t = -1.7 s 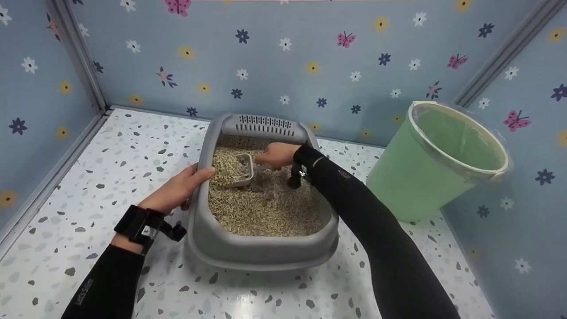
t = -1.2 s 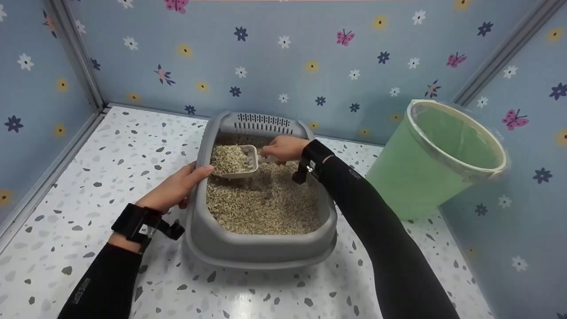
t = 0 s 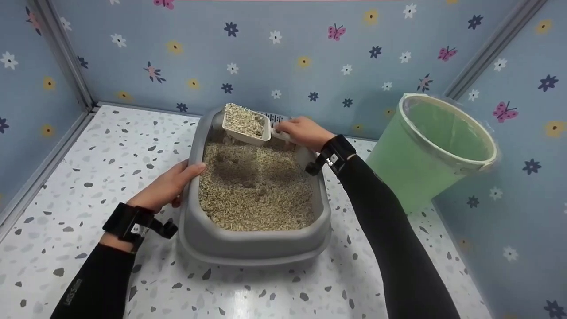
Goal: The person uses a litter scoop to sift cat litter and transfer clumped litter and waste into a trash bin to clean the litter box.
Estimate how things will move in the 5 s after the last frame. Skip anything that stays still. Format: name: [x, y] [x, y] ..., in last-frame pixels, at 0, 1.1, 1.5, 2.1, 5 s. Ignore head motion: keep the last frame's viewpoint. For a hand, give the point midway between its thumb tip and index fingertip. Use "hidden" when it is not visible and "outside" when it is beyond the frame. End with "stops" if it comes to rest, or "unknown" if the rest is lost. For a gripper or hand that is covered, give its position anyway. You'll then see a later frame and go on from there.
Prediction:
white slotted litter scoop: [248, 125] [277, 158] [287, 166] [287, 170] hidden
right hand: [270, 129] [302, 160] [308, 167] [312, 176] unknown

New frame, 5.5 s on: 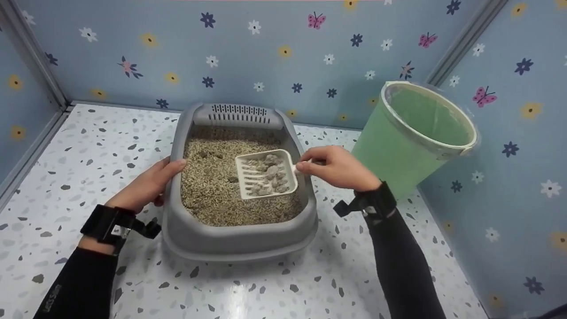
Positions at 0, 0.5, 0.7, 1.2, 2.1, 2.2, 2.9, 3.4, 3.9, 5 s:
white slotted litter scoop: [267, 175] [281, 178] [258, 184] [273, 176] [283, 144] [289, 136] [378, 86] [421, 93] [422, 100] [396, 89]
right hand: [291, 167] [299, 168] [287, 171] [295, 168] [314, 156] [321, 150] [397, 111] [432, 113] [434, 116] [415, 114]

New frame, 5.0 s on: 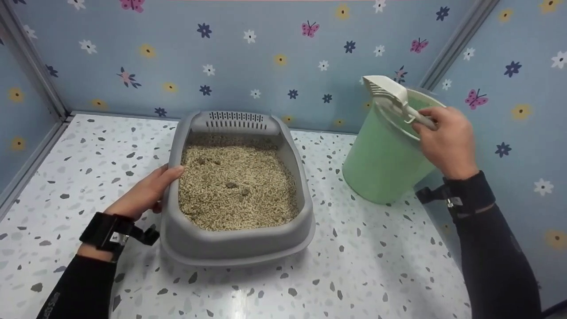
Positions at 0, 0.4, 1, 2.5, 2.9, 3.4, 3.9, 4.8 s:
white slotted litter scoop: [388, 93] [299, 130] [226, 152] [230, 170] [241, 141] [239, 157] [235, 148] [250, 167]
right hand: [407, 117] [331, 141] [260, 153] [259, 160] [262, 142] [261, 155] [254, 146] [261, 160]

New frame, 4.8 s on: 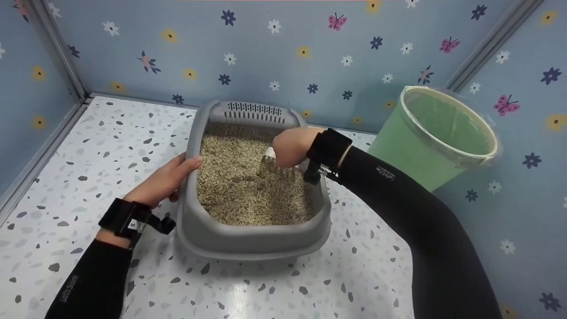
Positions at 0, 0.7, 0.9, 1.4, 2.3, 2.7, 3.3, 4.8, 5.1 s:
white slotted litter scoop: [269, 161] [289, 154] [289, 155] [292, 156] [285, 160] [282, 173] [281, 176] [228, 175] [227, 174]
right hand: [281, 155] [289, 136] [286, 131] [285, 129] [291, 137] [291, 147] [287, 152] [245, 164] [246, 164]

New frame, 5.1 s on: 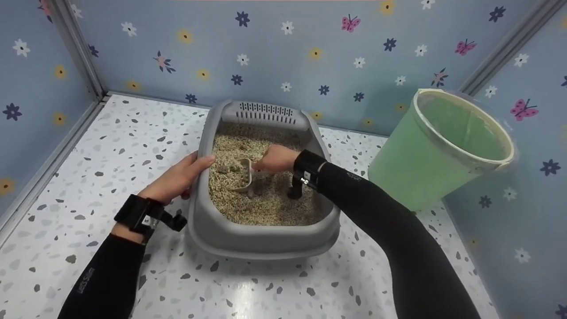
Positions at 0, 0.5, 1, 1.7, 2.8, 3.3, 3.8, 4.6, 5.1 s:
white slotted litter scoop: [237, 174] [241, 175] [238, 174] [234, 164] [245, 139] [249, 127] [255, 119] [258, 116] [259, 116]
right hand: [256, 164] [260, 162] [259, 160] [259, 154] [276, 141] [276, 135] [281, 132] stops

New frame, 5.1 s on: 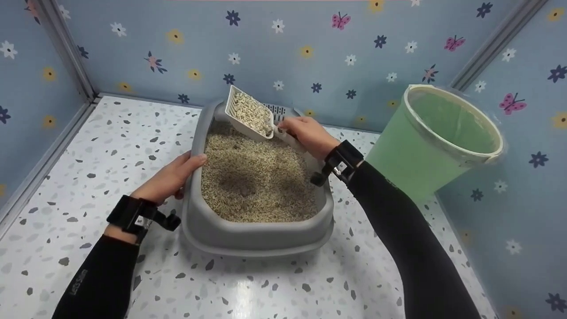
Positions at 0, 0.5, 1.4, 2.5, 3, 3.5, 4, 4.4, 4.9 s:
white slotted litter scoop: [251, 114] [257, 135] [273, 148] [277, 142] [278, 144] [279, 163] [281, 167] [284, 169] [285, 170]
right hand: [274, 128] [289, 131] [304, 129] [308, 116] [304, 125] [304, 137] stops

